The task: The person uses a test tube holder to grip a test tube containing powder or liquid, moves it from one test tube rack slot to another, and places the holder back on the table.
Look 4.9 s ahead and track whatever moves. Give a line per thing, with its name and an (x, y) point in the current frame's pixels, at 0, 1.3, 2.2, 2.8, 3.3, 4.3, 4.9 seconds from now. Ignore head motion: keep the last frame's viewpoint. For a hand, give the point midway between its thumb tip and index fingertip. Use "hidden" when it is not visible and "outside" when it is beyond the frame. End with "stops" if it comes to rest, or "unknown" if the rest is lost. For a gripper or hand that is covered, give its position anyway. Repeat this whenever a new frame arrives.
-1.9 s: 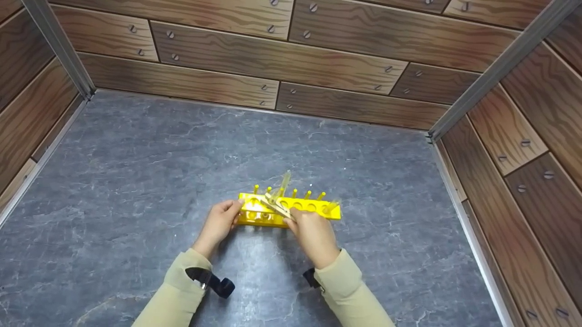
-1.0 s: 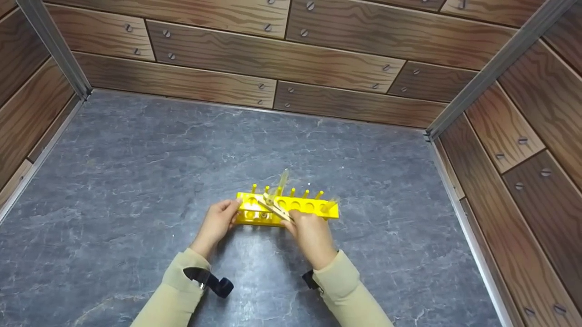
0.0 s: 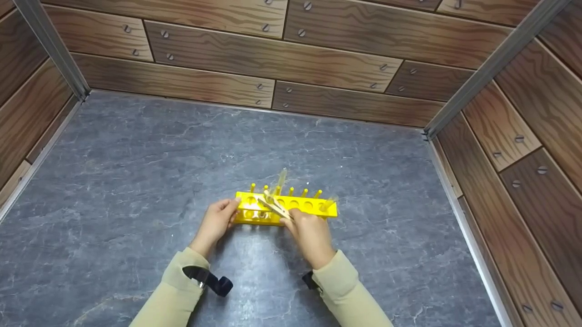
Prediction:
wooden test tube holder clamp: (275, 206) (277, 201) (278, 200) (279, 199) (280, 197) (282, 195) (283, 194)
right hand: (295, 223) (295, 219) (296, 219) (298, 217) (298, 215) stops

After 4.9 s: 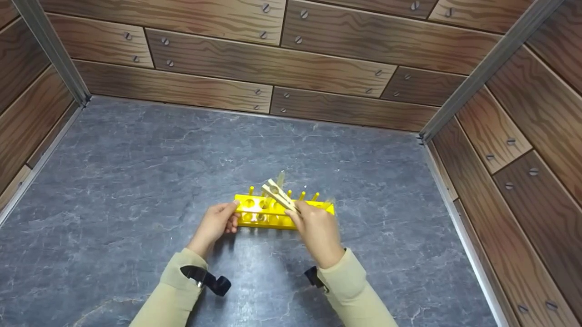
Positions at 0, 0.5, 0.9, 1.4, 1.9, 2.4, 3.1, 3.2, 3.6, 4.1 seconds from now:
wooden test tube holder clamp: (281, 196) (281, 195) (283, 197) (287, 199) (294, 198) (300, 199) (309, 200) (312, 201) (318, 200) (329, 200)
right hand: (297, 213) (298, 212) (299, 213) (302, 213) (309, 211) (316, 213) (325, 214) (327, 214) (333, 214) (343, 216)

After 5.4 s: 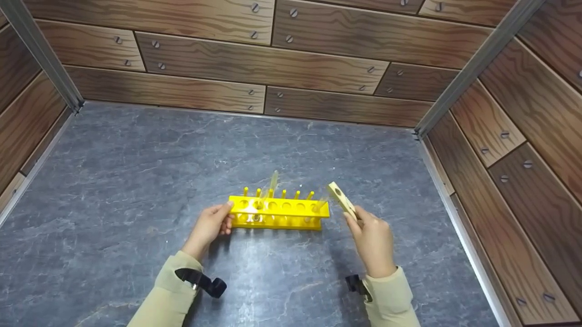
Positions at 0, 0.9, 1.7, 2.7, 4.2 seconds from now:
wooden test tube holder clamp: (344, 201) (349, 208) (352, 215) (348, 226) (343, 226)
right hand: (354, 216) (359, 223) (362, 231) (358, 241) (353, 244)

